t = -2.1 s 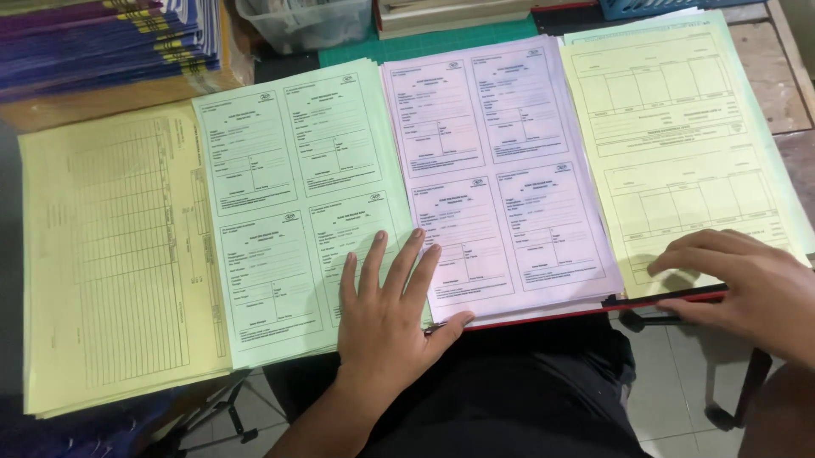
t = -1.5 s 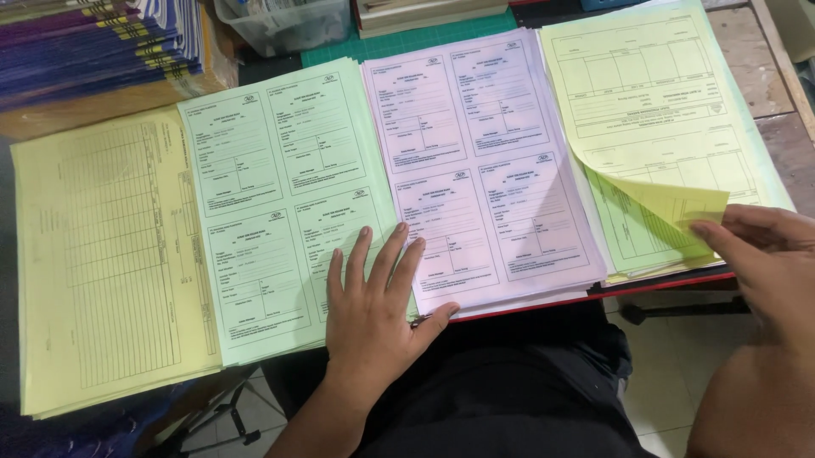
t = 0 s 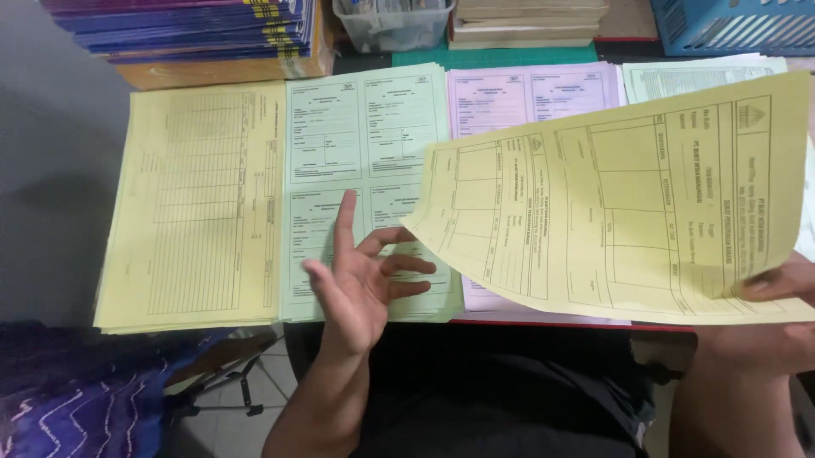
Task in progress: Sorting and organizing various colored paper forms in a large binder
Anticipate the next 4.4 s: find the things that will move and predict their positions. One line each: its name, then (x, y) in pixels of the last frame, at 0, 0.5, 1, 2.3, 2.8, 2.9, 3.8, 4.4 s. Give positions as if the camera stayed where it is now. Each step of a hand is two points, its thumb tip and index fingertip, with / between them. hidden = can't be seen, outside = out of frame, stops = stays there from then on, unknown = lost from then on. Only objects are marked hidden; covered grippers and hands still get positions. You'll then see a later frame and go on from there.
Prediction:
yellow form with two receipt tables: (611, 204) (589, 232) (540, 230) (152, 209) (161, 201) (168, 199) (171, 211) (185, 206)
left hand: (310, 264)/(347, 193) (410, 308)/(436, 302) (326, 322)/(386, 258) (114, 354)/(112, 274) (132, 354)/(130, 267) (141, 347)/(133, 267) (219, 333)/(169, 289) (217, 318)/(166, 272)

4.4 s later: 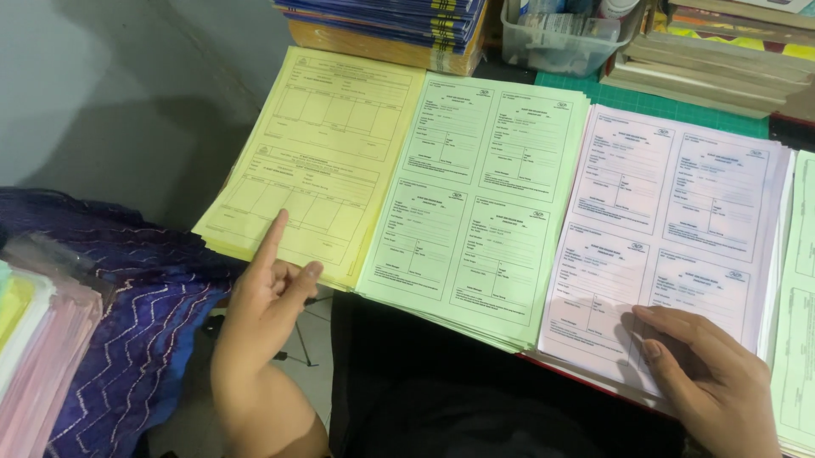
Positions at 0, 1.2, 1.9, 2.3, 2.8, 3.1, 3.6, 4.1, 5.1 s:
green form with two dense tables: (798, 293) (798, 293) outside outside outside (651, 240) (505, 210) (475, 197) (495, 202)
left hand: (316, 268)/(283, 211) (475, 294)/(483, 268) (473, 292)/(479, 266) (476, 293)/(481, 267) (491, 309)/(493, 272) (490, 294)/(490, 248) (419, 239)/(412, 191) (399, 225)/(392, 183) (487, 312)/(500, 278)
right hand: (649, 343)/(641, 316) outside outside outside outside (576, 368)/(556, 341) (551, 358)/(544, 328) (779, 414)/(793, 385) outside

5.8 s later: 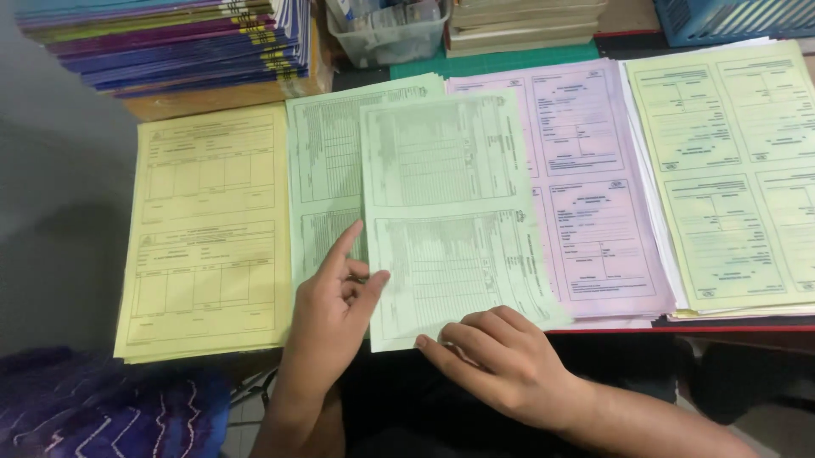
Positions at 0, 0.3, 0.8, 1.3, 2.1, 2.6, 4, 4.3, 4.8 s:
green form with two dense tables: (452, 216) (392, 205) (374, 205) stops
yellow four-panel form: (736, 172) (736, 172) (736, 172) (736, 172) (755, 175) (753, 183) (743, 173) (735, 181) (711, 172)
left hand: (383, 277)/(358, 221) (325, 270)/(310, 232) (296, 262)/(270, 231) (405, 297)/(402, 261) (409, 288)/(407, 255) (408, 287)/(405, 256) (409, 294)/(409, 263) (412, 301)/(413, 270) (417, 300)/(416, 266)
right hand: (446, 349)/(427, 338) (478, 332)/(463, 316) (674, 282)/(680, 267) (727, 313)/(727, 288) (691, 280)/(721, 254) (708, 324)/(711, 295) (756, 274)/(808, 297) (757, 311)/(785, 307) (747, 267)/(737, 269)

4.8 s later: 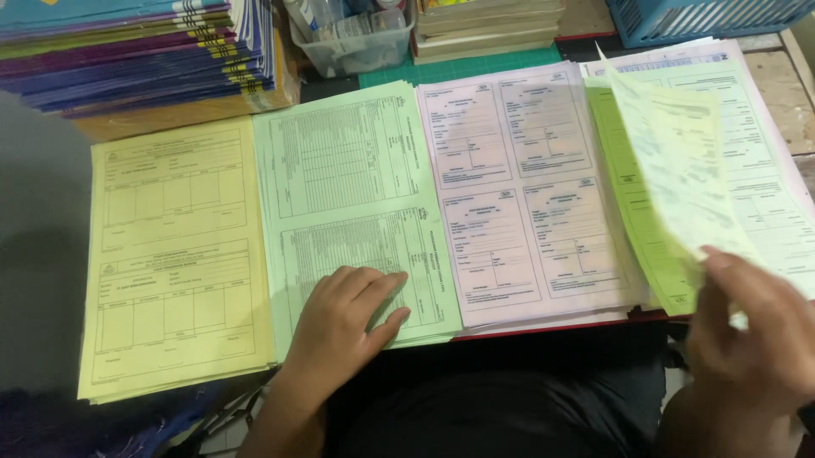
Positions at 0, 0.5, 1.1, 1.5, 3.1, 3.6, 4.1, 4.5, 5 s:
yellow four-panel form: (681, 172) (461, 261) (257, 287) (165, 265) (171, 244) stops
green four-panel form: (758, 191) (758, 191) (758, 191) (758, 191) (708, 182) (509, 204) (495, 225) (323, 226) (344, 236)
left hand: (405, 311)/(403, 277) (345, 273)/(264, 237) (174, 344)/(176, 355) (122, 343)/(138, 353) (295, 302)/(289, 296) (393, 310)/(357, 308) (385, 282)/(384, 268) (275, 249)/(256, 210) (283, 261)/(258, 219)
right hand: (717, 259)/(708, 261) (614, 326)/(610, 329) (521, 277)/(525, 224) (514, 275)/(514, 238) (786, 251)/(783, 247) (669, 391)/(616, 303) (636, 233)/(675, 254) (466, 332)/(464, 278) (413, 334)/(395, 310)

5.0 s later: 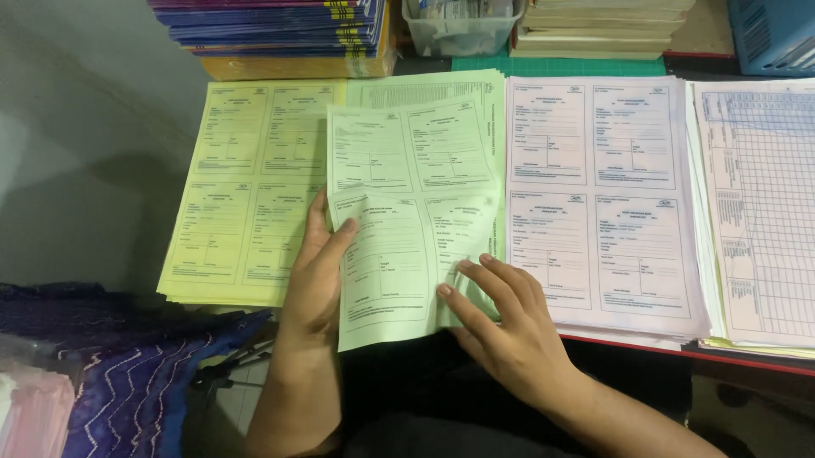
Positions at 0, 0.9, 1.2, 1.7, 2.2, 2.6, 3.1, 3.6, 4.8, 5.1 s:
green four-panel form: (414, 210) (421, 190) (420, 184) (437, 186) stops
pink form with grid table: (764, 210) (764, 210) (764, 210) (764, 210) (764, 210) outside outside (784, 207) (649, 197) (649, 197)
left hand: (353, 220)/(338, 176) (320, 216)/(314, 162) (413, 320)/(412, 246) (409, 319)/(404, 253) (420, 342)/(416, 256) (434, 330)/(435, 263) (435, 325)/(432, 259) (435, 316)/(428, 257) (432, 315)/(427, 262) (425, 315)/(421, 263)
right hand: (455, 320)/(445, 293) (457, 316)/(430, 299) (450, 314)/(428, 294) (477, 329)/(460, 308) (797, 362)/(805, 326) outside outside (786, 326)/(774, 319) (702, 298)/(725, 269) (728, 347)/(755, 291)

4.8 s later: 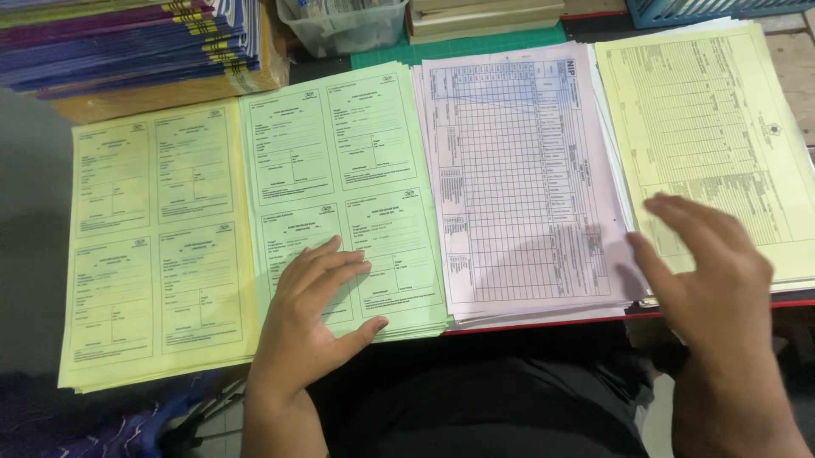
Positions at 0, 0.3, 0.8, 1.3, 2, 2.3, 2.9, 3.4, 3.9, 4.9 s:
yellow form with emblem: (707, 146) (707, 146) (700, 157) (613, 175) (458, 207) (351, 210) (198, 222) (198, 222) (201, 218) (160, 241)
left hand: (387, 320)/(369, 268) (380, 322)/(364, 270) (374, 318)/(358, 268) (367, 290)/(366, 282) (403, 249)/(396, 222) (287, 251)/(274, 215) (121, 252)/(109, 220) (128, 262)/(107, 240) (133, 253)/(108, 238) (395, 307)/(388, 284)
right hand: (628, 242)/(641, 211) (660, 280)/(671, 225) (707, 272)/(689, 259) unknown

